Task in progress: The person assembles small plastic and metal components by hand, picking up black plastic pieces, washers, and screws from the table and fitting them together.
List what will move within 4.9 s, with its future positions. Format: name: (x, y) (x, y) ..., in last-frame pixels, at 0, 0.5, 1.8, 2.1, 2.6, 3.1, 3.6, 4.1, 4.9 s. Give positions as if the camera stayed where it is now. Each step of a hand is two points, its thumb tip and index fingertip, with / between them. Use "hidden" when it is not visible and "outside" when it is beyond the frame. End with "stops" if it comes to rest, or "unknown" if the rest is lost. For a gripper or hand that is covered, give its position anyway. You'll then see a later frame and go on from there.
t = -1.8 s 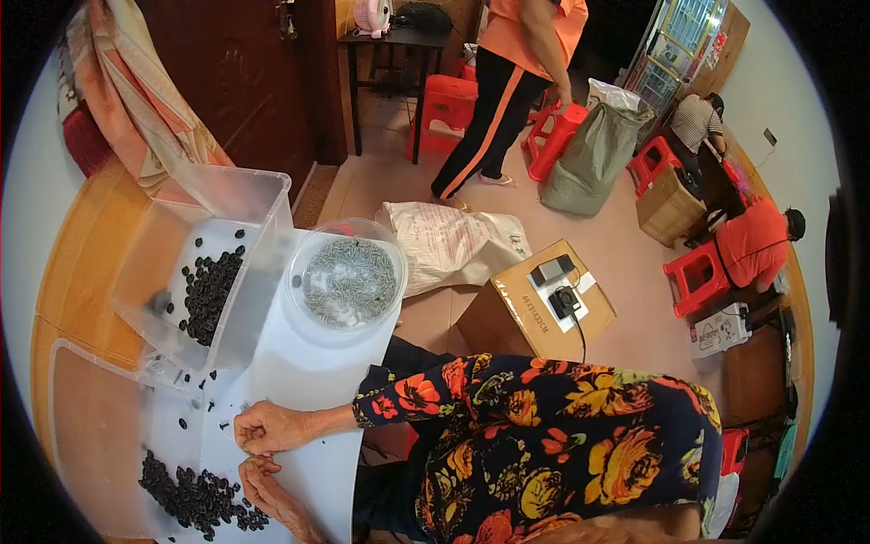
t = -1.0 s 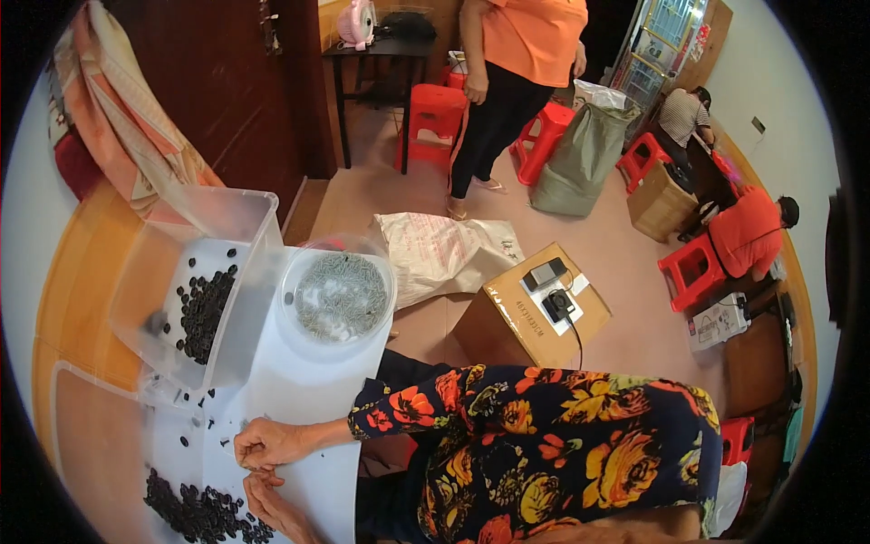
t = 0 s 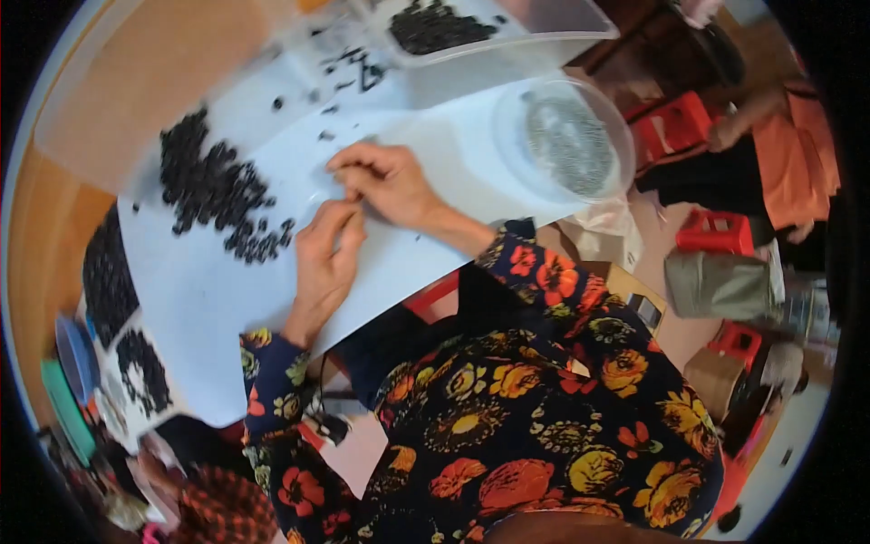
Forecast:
black oval plastic piece: hidden hidden (340, 173) (345, 164) (318, 185) hidden hidden hidden (309, 170)
left hand: (355, 225)/(357, 219) (252, 215)/(255, 197) (332, 184)/(329, 173) (341, 175)/(337, 164) (322, 184)/(319, 181) (318, 178)/(317, 173) (320, 172)/(314, 183) (315, 179)/(318, 184) (311, 178)/(319, 179)
right hand: (343, 177)/(331, 175) (362, 185)/(351, 181) (363, 174)/(354, 169) (367, 166)/(361, 162) (339, 181)/(337, 186) (327, 167)/(330, 173) (326, 169)/(327, 176) (320, 170)/(325, 173) (329, 171)/(326, 172)

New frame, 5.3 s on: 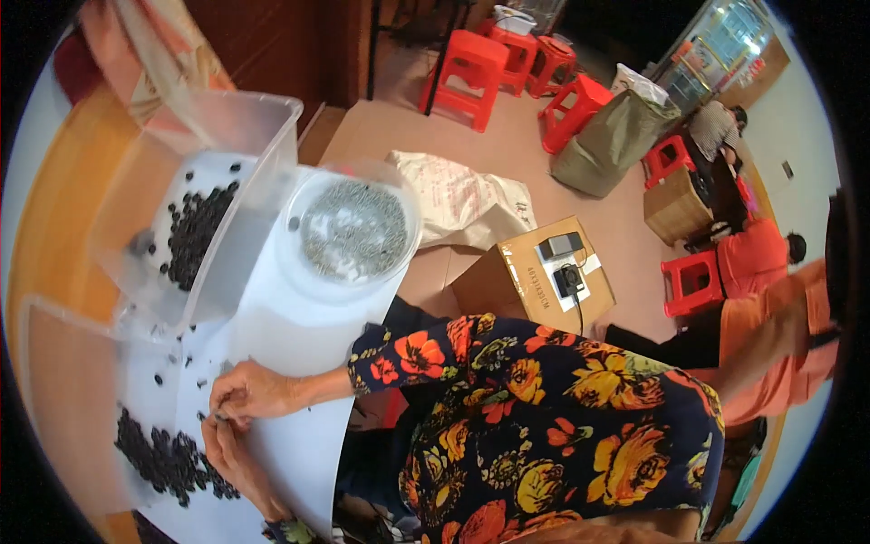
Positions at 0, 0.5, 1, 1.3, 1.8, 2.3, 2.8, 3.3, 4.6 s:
black oval plastic piece: (215, 418) (220, 418) (215, 415) (216, 413) (219, 410) (229, 399) (231, 400) (219, 405) (228, 405)
left hand: (216, 422)/(228, 417) (217, 421)/(225, 415) (211, 420)/(221, 416) (210, 420)/(217, 406) (216, 419)/(223, 407) (236, 409)/(231, 400) (236, 409)/(234, 403) (214, 415)/(227, 413) (223, 412)/(242, 417)
right hand: (225, 415)/(224, 416) (229, 413)/(226, 414) (226, 415)/(223, 410) (224, 401)/(220, 400) (229, 388)/(223, 385) (227, 385)/(220, 381) (229, 388)/(222, 384) (235, 402)/(226, 400) (233, 397)/(226, 394)

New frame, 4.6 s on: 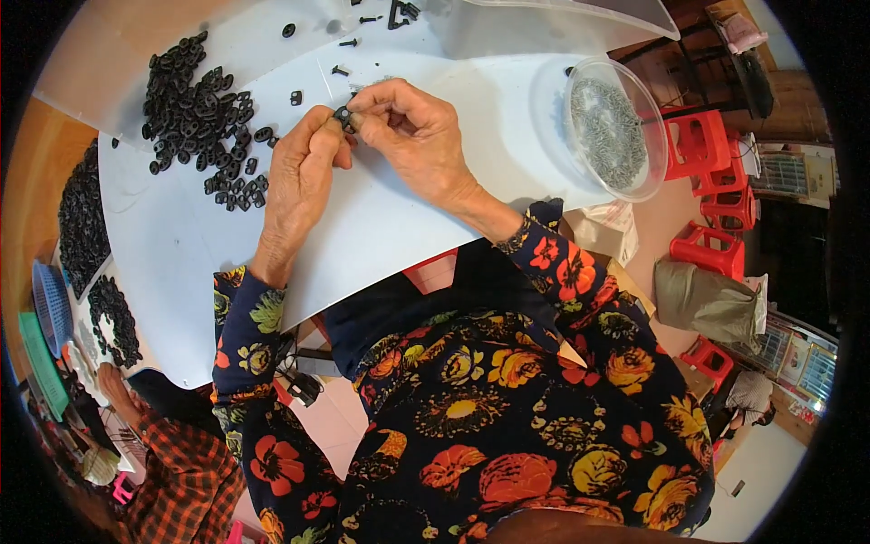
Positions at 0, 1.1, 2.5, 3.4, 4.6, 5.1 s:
black oval plastic piece: (345, 120) (343, 128) (340, 125) (343, 134) (345, 135) (382, 119)
left hand: (333, 120)/(339, 145) (328, 117)/(337, 141) (322, 116)/(333, 139) (322, 123)/(323, 146) (331, 128)/(340, 142) (363, 117)/(372, 136)
right hand: (363, 119)/(357, 108) (345, 152)/(337, 115) (342, 149)/(336, 115) (342, 161)/(345, 124) (345, 147)/(355, 130) (379, 128)/(375, 113)

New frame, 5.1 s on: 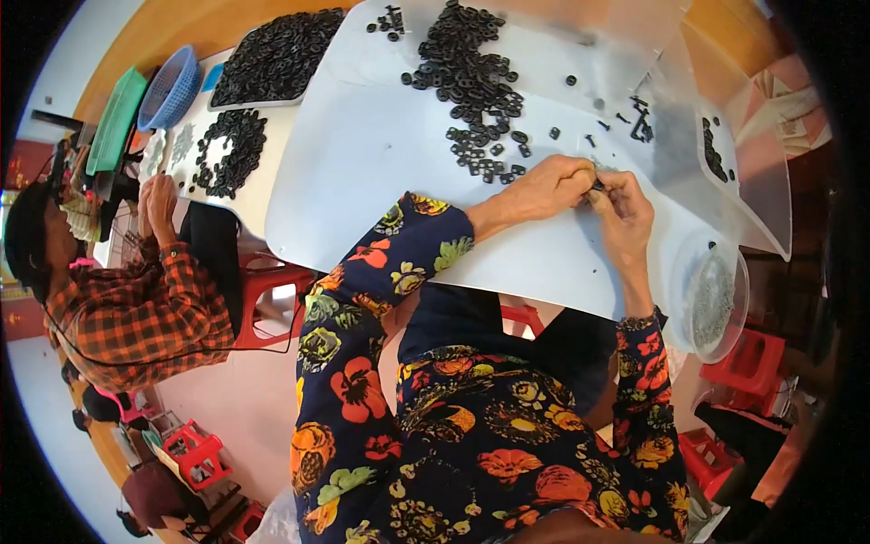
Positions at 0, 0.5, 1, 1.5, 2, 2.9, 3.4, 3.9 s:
left hand: (587, 177)/(579, 193) (603, 176)/(594, 195) (599, 171)/(595, 188) (598, 172)/(593, 191) (596, 167)/(597, 186) (542, 139)/(532, 172) (553, 164)/(543, 186) (568, 214)/(556, 211)
right hand: (592, 192)/(595, 181) (609, 185)/(608, 178) (604, 180)/(600, 167) (607, 180)/(604, 168) (603, 188)/(599, 167) (715, 145)/(709, 131) (615, 182)/(610, 177) (567, 149)/(565, 148)

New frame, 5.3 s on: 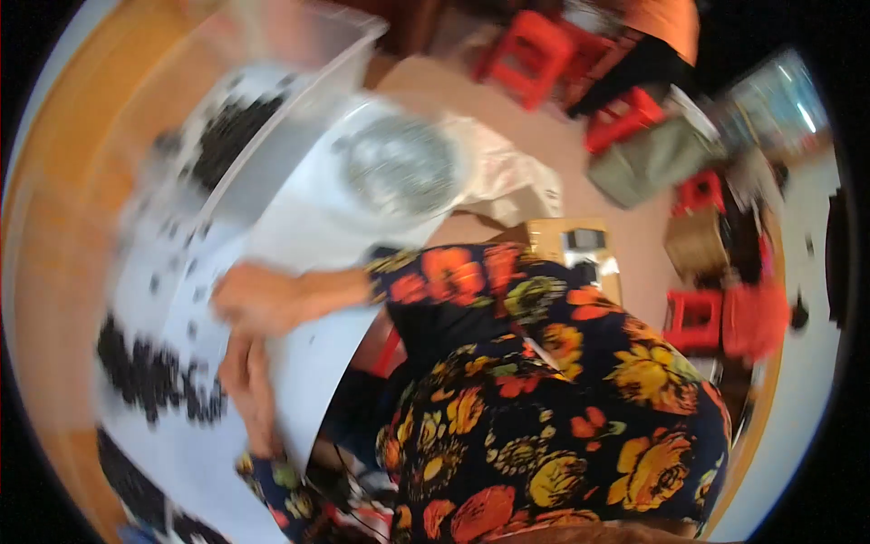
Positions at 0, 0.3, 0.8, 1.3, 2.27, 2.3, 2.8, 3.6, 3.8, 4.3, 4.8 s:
small black rectangular plastic piece: (193, 330) (193, 330) (193, 330) (186, 320) (174, 302) (174, 303) (178, 312) (187, 328) (207, 339) (224, 328) (223, 325)
left hand: (257, 345)/(260, 336) (263, 344)/(261, 346) (187, 358)/(180, 350) (192, 335)/(188, 346) (174, 304)/(173, 299) (175, 305)/(174, 301) (174, 312)/(173, 310) (184, 325)/(187, 323) (201, 336)/(205, 327) (228, 332)/(210, 313) (231, 332)/(231, 322)
right hand: (241, 328)/(239, 315) (247, 316)/(239, 317) (244, 316)/(219, 316) (239, 317)/(220, 314) (239, 310)/(226, 311) (239, 311)/(226, 312) (238, 310)/(225, 310) (238, 305)/(225, 304) (236, 305)/(225, 305) (236, 314)/(226, 314) (235, 316)/(228, 315)

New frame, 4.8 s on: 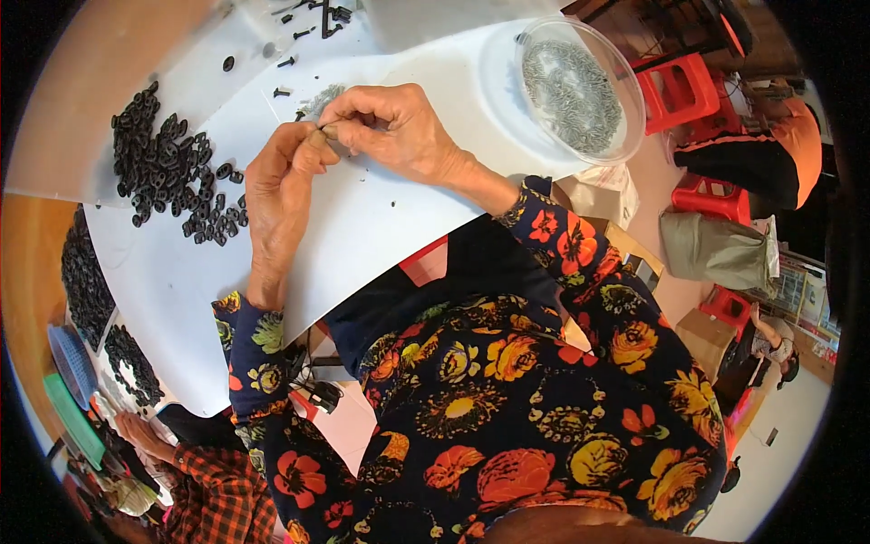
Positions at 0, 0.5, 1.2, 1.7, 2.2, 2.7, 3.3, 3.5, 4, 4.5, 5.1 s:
small black rectangular plastic piece: (321, 129) (314, 132) (323, 142) (327, 146) (329, 149) (331, 151) (335, 147) (332, 141) (334, 144) (331, 146) (318, 151)
left hand: (318, 143)/(323, 133) (310, 140)/(313, 125) (308, 139)/(324, 142) (311, 144)/(328, 146) (315, 144)/(331, 148) (317, 145)/(332, 149) (323, 146)/(335, 143) (322, 145)/(332, 136) (323, 143)/(334, 137) (320, 140)/(335, 136) (304, 143)/(331, 142)
right hand: (338, 128)/(329, 124) (335, 132)/(327, 130) (342, 120)/(327, 115) (344, 134)/(329, 138) (343, 133)/(325, 122) (344, 135)/(322, 119) (341, 137)/(327, 122) (342, 132)/(328, 123) (330, 132)/(338, 136) (331, 132)/(342, 136) (332, 153)/(322, 144)

